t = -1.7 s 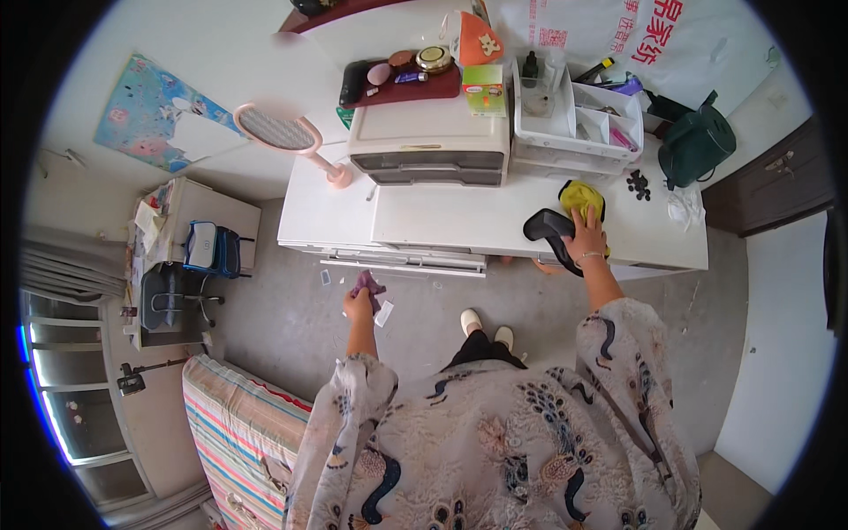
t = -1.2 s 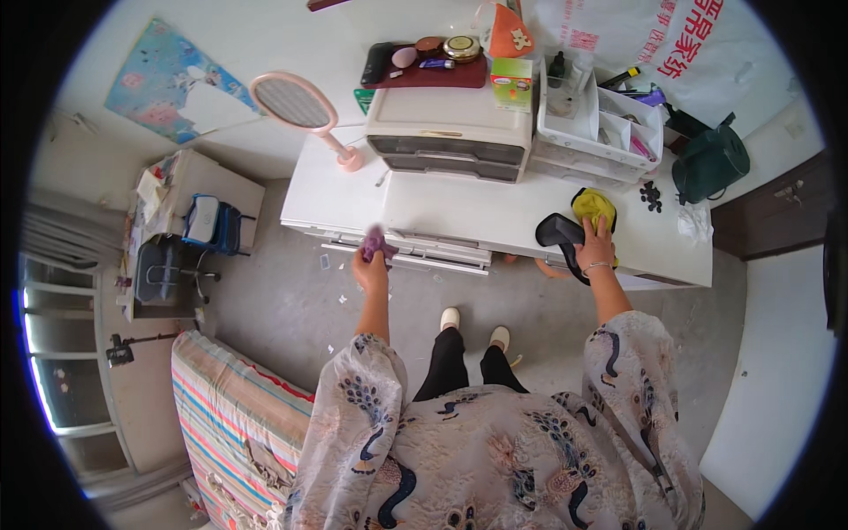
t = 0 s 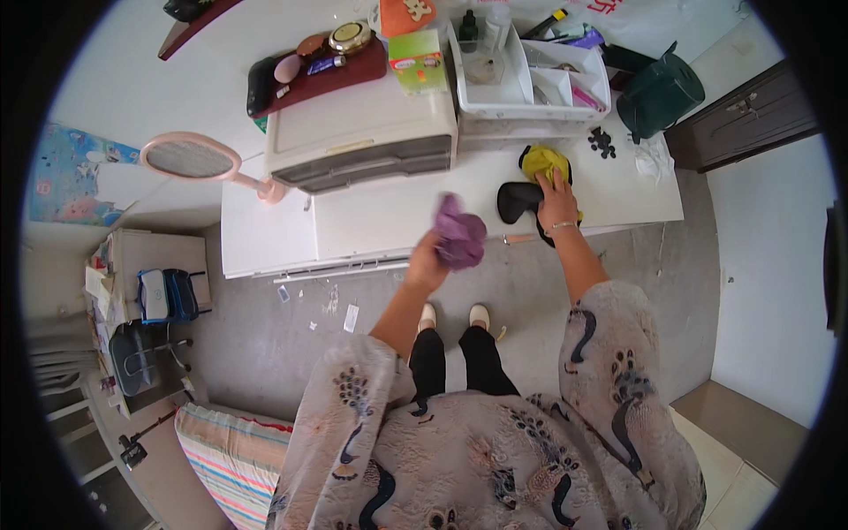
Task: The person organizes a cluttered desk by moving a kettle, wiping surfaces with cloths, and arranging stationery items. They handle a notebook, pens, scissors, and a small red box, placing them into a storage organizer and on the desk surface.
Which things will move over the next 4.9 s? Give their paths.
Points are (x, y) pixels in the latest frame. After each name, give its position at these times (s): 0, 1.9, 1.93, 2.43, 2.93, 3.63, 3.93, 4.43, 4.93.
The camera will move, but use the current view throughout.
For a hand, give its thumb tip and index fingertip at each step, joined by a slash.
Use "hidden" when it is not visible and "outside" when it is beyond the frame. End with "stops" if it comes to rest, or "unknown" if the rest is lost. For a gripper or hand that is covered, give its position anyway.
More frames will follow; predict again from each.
purple cloth: (458, 233) (265, 402) (253, 405) (235, 415) (189, 436) (172, 428) (136, 440) (154, 389) (143, 379)
yellow and black cloth: (537, 182) (301, 346) (281, 333) (225, 347) (188, 368) (126, 357) (108, 378) (130, 340) (132, 372)
left hand: (446, 234)/(458, 225) (251, 393)/(250, 381) (243, 394)/(242, 383) (222, 409)/(222, 405) (179, 430)/(176, 428) (165, 420)/(164, 418) (128, 435)/(126, 427) (146, 383)/(148, 379) (136, 372)/(139, 369)
right hand: (546, 201)/(541, 175) (357, 268)/(342, 269) (346, 266)/(333, 264) (234, 272)/(231, 265) (188, 282)/(190, 280) (94, 286)/(99, 286) (83, 288)/(88, 288) (116, 297)/(122, 299) (127, 373)/(136, 372)

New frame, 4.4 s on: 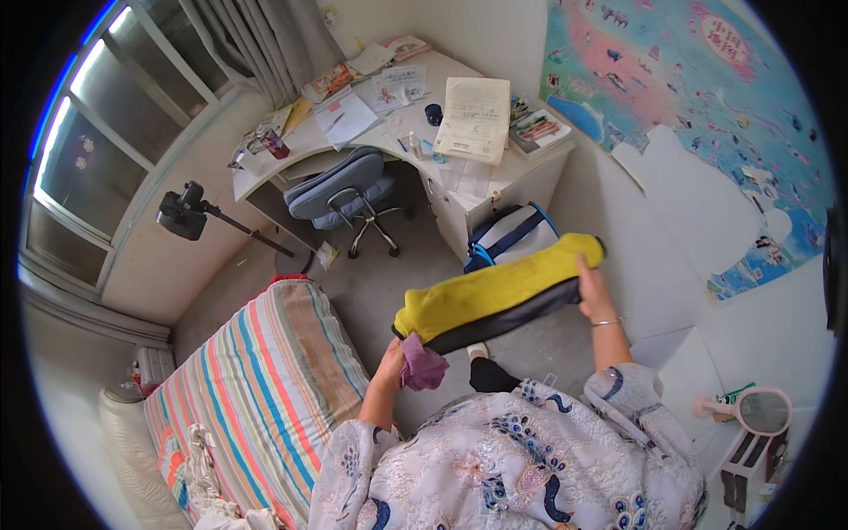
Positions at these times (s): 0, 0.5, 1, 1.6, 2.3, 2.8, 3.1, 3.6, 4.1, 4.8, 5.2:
purple cloth: (421, 363) (400, 297) (374, 254) (366, 203) (299, 160) (273, 171) (260, 180) (223, 198) (224, 195) (231, 182) (247, 169)
yellow and black cloth: (497, 291) (383, 245) (382, 212) (379, 161) (299, 130) (269, 141) (255, 155) (232, 174) (218, 171) (231, 164) (249, 153)
small white bottle: hidden hidden (251, 163) (251, 163) (251, 163) (251, 163) (251, 163) (251, 163) (251, 163) (277, 111) (308, 116)
left hand: (413, 336)/(420, 332) (399, 285)/(405, 285) (381, 246)/(395, 244) (376, 201)/(384, 203) (314, 161)/(322, 165) (285, 174)/(295, 178) (270, 185)/(276, 187) (224, 213)/(231, 209) (230, 202)/(239, 200) (239, 187)/(246, 186) (259, 170)/(258, 174)
right hand: (582, 254)/(567, 256) (403, 283)/(401, 287) (432, 225)/(430, 229) (398, 188)/(402, 184) (341, 152)/(348, 147) (297, 171)/(303, 169) (285, 175)/(288, 175) (255, 191)/(260, 190) (240, 189)/(243, 179) (281, 109)/(279, 101) (309, 120)/(312, 105)

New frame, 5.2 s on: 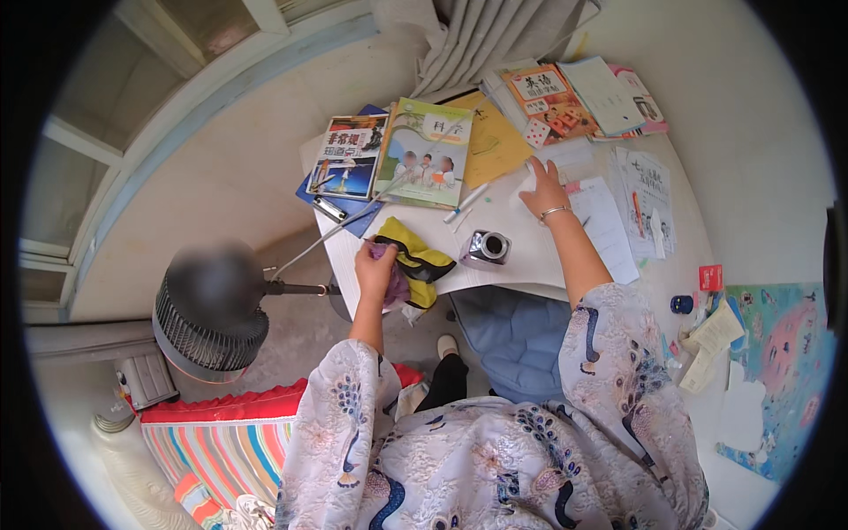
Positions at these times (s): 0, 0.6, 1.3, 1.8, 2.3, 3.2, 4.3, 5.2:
purple cloth: (391, 276) (371, 268) stops
white bottle cap: hidden hidden hidden hidden hidden (645, 332) (499, 247) (487, 244)
left hand: (389, 244)/(378, 244) (355, 260)/(339, 252) (341, 304)/(330, 295) (337, 316)/(327, 307) (364, 296)/(356, 284) (462, 259)/(464, 212) (495, 272)/(477, 239) (480, 269)/(472, 239)
right hand: (527, 193)/(535, 158) (547, 230)/(548, 209) (490, 209)/(488, 196) (480, 215)/(475, 208) (557, 284)/(555, 276) (637, 328)/(642, 322) (503, 263)/(501, 229) (493, 264)/(497, 237)

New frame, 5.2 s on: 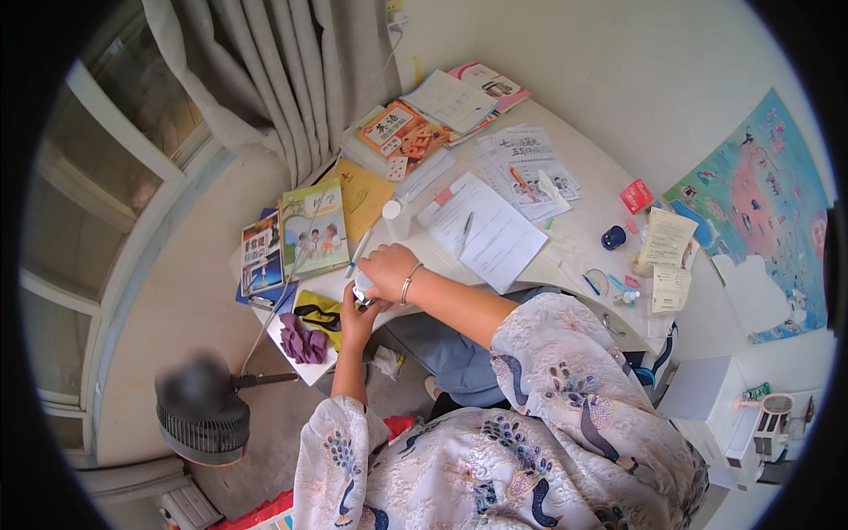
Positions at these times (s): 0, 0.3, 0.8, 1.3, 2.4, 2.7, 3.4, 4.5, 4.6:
dark purple square bottle: (362, 293) (360, 296) (360, 298) (360, 302) (380, 292) stops
white bottle cap: (362, 280) (359, 285) hidden hidden (351, 278) (331, 280) hidden hidden hidden
cream paged notebook: (668, 257) (668, 257) (668, 257) (668, 257) (668, 257) (668, 257) (635, 259) (647, 245) (649, 256)
left hand: (379, 303)/(362, 281) (380, 303)/(359, 280) (378, 303)/(358, 281) (376, 301)/(361, 282) (379, 303)/(353, 286) (367, 324)/(345, 316) (621, 256)/(619, 241) (651, 241)/(648, 232) (653, 248)/(654, 239)
right hand: (375, 293)/(368, 270) (375, 298)/(367, 280) (373, 299)/(367, 281) (366, 289)/(365, 285) (480, 306)/(481, 281) (626, 294)/(626, 286) (671, 294)/(671, 291) (672, 255)/(671, 248) (676, 260)/(676, 252)

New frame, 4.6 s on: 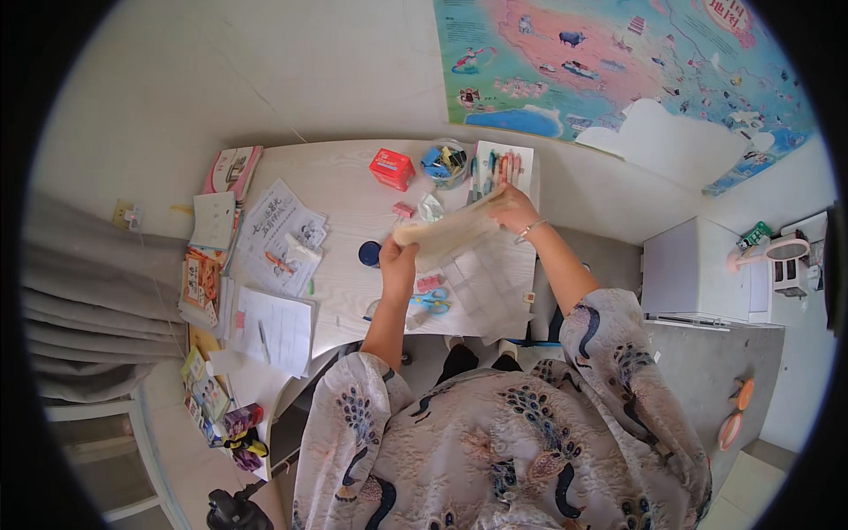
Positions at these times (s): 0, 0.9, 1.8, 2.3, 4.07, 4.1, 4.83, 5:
cream paged notebook: (450, 228) (443, 229) (445, 212) (522, 271) (727, 233) stops
clear plastic organizer: (488, 286) (488, 286) (489, 301) (639, 316) (726, 322) (727, 310) (718, 278) (718, 278)
left hand: (417, 242)/(413, 229) (421, 249)/(408, 230) (423, 236)/(419, 225) (521, 335)/(517, 295) (701, 263)/(695, 261) (699, 263)/(693, 262) (663, 301)/(654, 297) (661, 326)/(652, 321)
right hand: (490, 208)/(490, 193) (539, 285)/(536, 278) (518, 330)/(511, 338) (655, 367)/(657, 360) (716, 344)/(709, 348) (716, 339)/(709, 343) (708, 296)/(696, 304) (704, 301)/(699, 304)

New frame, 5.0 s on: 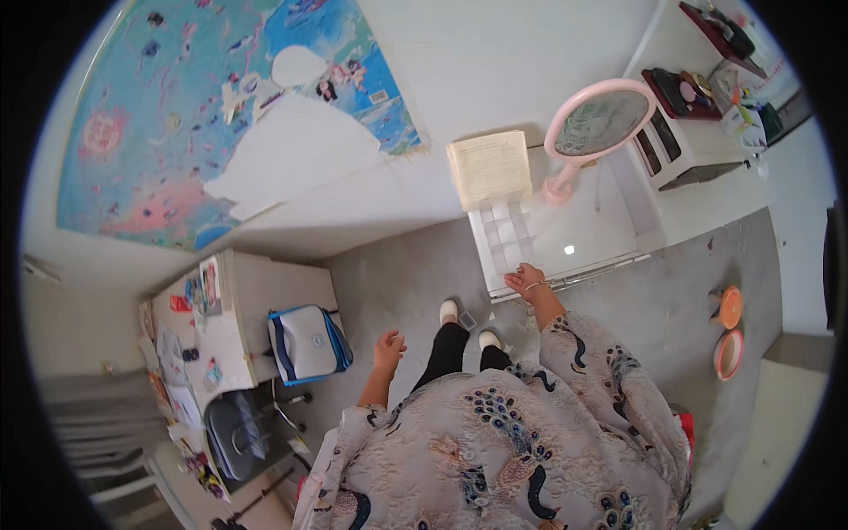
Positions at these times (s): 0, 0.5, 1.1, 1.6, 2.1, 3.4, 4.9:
small pink eraser: (209, 364) (209, 364) (209, 364) (209, 364) (208, 364) (210, 383) (220, 391)
small pink stationery piece: hidden hidden (190, 326) (190, 326) (190, 326) (189, 325) (223, 381)
left hand: (402, 338)/(400, 333) (393, 374)/(388, 368) (326, 424)/(327, 421) (280, 452)/(286, 447) (254, 447)/(259, 443) (219, 380)/(221, 376) (234, 389)/(232, 377)
right hand: (521, 264)/(517, 270) (531, 249)/(524, 264) (500, 281)/(498, 282) (277, 352)/(281, 351) (222, 360)/(219, 355) (197, 325)/(198, 319) (220, 377)/(232, 375)

